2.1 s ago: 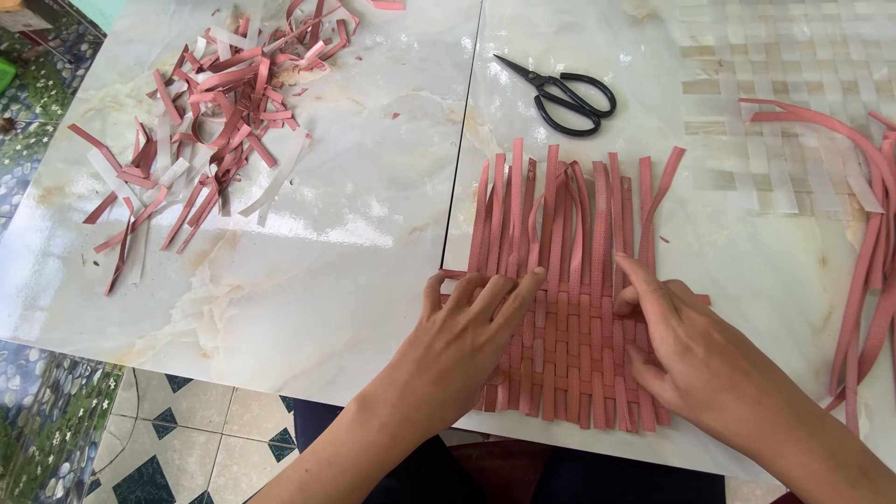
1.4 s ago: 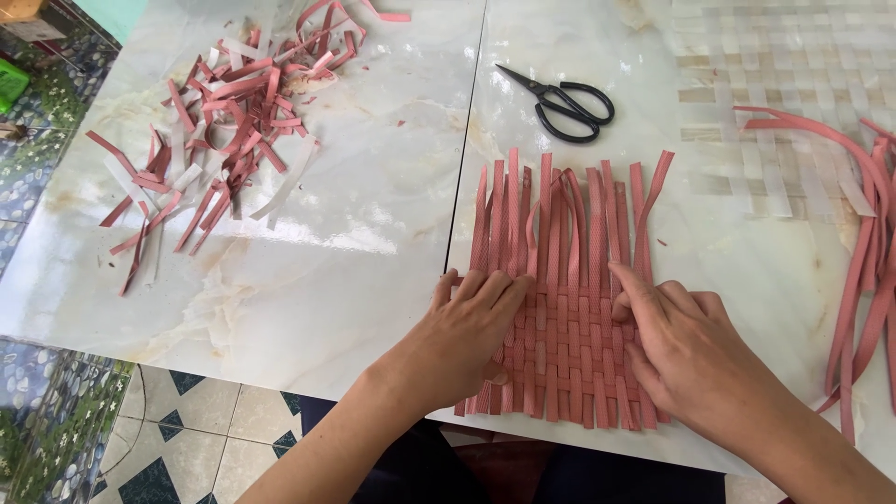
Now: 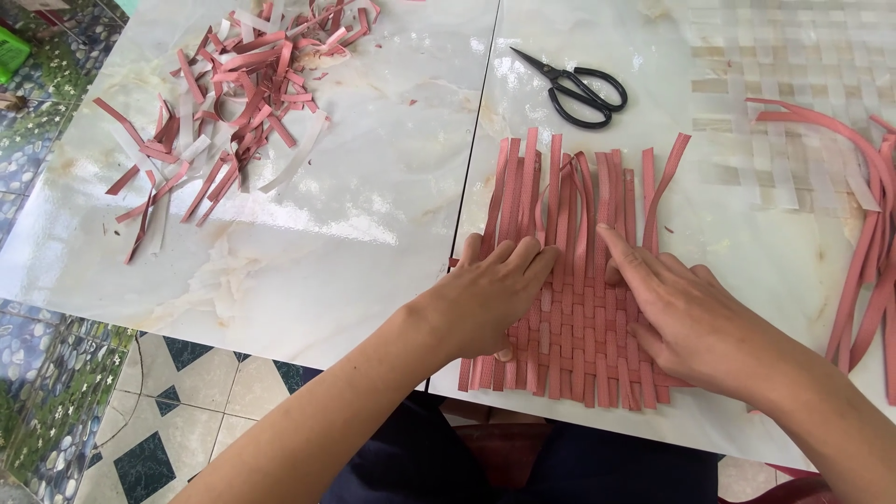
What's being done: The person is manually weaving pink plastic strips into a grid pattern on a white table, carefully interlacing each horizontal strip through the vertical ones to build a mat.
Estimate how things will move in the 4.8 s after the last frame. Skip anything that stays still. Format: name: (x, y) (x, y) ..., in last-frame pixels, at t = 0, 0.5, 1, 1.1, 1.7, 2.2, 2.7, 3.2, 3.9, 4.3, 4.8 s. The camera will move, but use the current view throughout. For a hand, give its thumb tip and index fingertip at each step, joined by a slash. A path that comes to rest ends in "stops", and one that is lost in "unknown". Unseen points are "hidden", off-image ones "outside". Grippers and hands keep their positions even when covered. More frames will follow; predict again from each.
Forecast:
left hand: (496, 349)/(547, 259) (501, 352)/(541, 273) (496, 342)/(551, 272) (500, 342)/(552, 270) (487, 314)/(551, 267) (510, 351)/(555, 273) (523, 334)/(542, 286) (534, 345)/(542, 283) (530, 364)/(553, 278) (518, 354)/(552, 277) (526, 362)/(555, 272)
right hand: (641, 325)/(600, 225) (634, 335)/(608, 229) (647, 331)/(591, 246) (645, 332)/(586, 249) (647, 343)/(578, 261) (612, 338)/(591, 247) (606, 354)/(583, 256) (608, 349)/(583, 256) (592, 378)/(588, 257) (589, 379)/(584, 262) (586, 364)/(582, 269)

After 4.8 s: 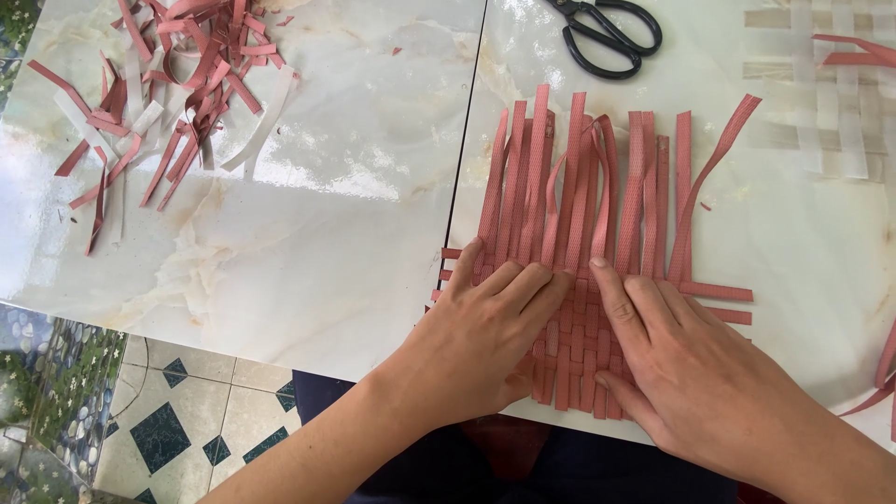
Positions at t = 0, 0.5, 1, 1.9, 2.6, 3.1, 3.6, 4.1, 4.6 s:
pink woven mat: (585, 277) (583, 299) (581, 290) (593, 316) (593, 310) (589, 313) (588, 314) (580, 325) (573, 320)
left hand: (530, 378)/(565, 279) (528, 366)/(563, 291) (582, 378)/(565, 292) (568, 363)/(578, 310) (567, 361)/(572, 313) (578, 385)/(571, 308) (498, 347)/(537, 292) (319, 364)/(343, 366) (446, 358)/(444, 311)
right hand: (600, 378)/(598, 269) (654, 360)/(626, 247) (644, 400)/(636, 283) (677, 392)/(656, 289) (683, 385)/(643, 286) (648, 412)/(639, 289) (658, 403)/(650, 285) outside/(887, 372) (692, 384)/(714, 303)

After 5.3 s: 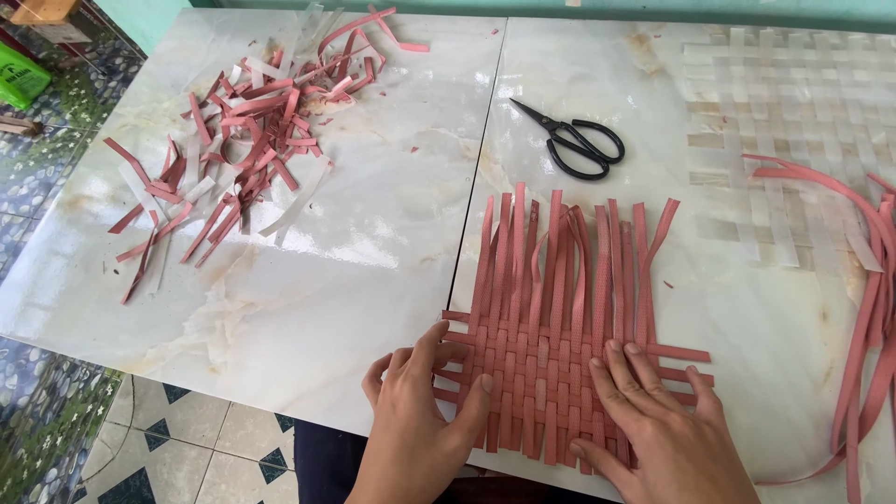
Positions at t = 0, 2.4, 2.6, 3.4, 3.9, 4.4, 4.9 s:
long pink plastic strip: hidden hidden hidden (783, 333) (818, 282) (809, 299) (817, 313)
left hand: (487, 379)/(455, 330) (706, 475)/(700, 429) (664, 378)/(644, 338) (659, 364)/(634, 329) (664, 372)/(638, 319) (665, 375)/(641, 310) (664, 377)/(637, 318)

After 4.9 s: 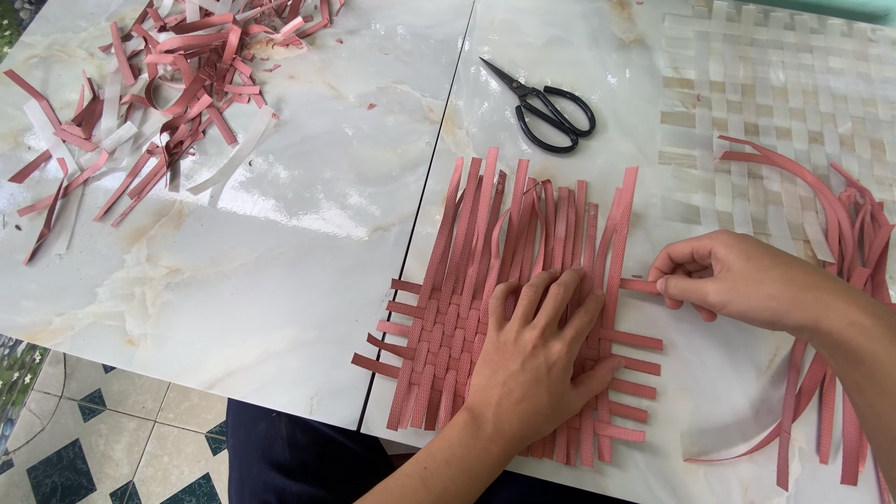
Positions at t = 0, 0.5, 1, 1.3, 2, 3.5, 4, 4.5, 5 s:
long pink plastic strip: (777, 298) (773, 324) (775, 319) (773, 312) (780, 337) (793, 312) (790, 315) (773, 338) (722, 315)
left hand: (619, 360)/(596, 298) (625, 363)/(585, 326) (626, 364)/(593, 333) (626, 369)/(595, 333) (630, 373)/(585, 298) (538, 268)/(557, 251) (553, 253)/(555, 248) (578, 300)/(562, 230) (566, 320)/(560, 271)
right hand: (654, 286)/(657, 310) (634, 281)/(652, 307) (629, 252)/(660, 271) (619, 260)/(647, 279) (620, 295)/(625, 308) (594, 281)/(643, 307) (593, 283)/(642, 305) (636, 299)/(647, 320) (617, 292)/(615, 312)

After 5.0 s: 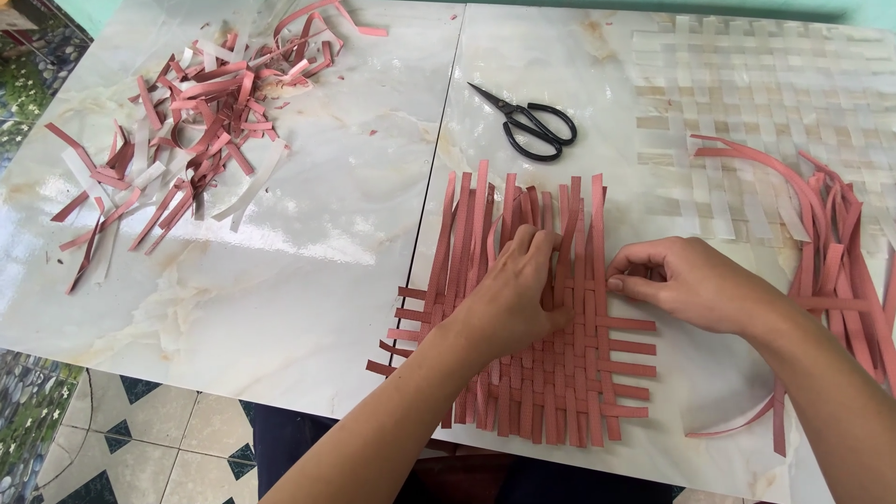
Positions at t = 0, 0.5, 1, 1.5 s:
left hand: (565, 312)/(556, 267) (566, 316)/(562, 237) (564, 307)/(561, 205) (551, 297)/(538, 187)

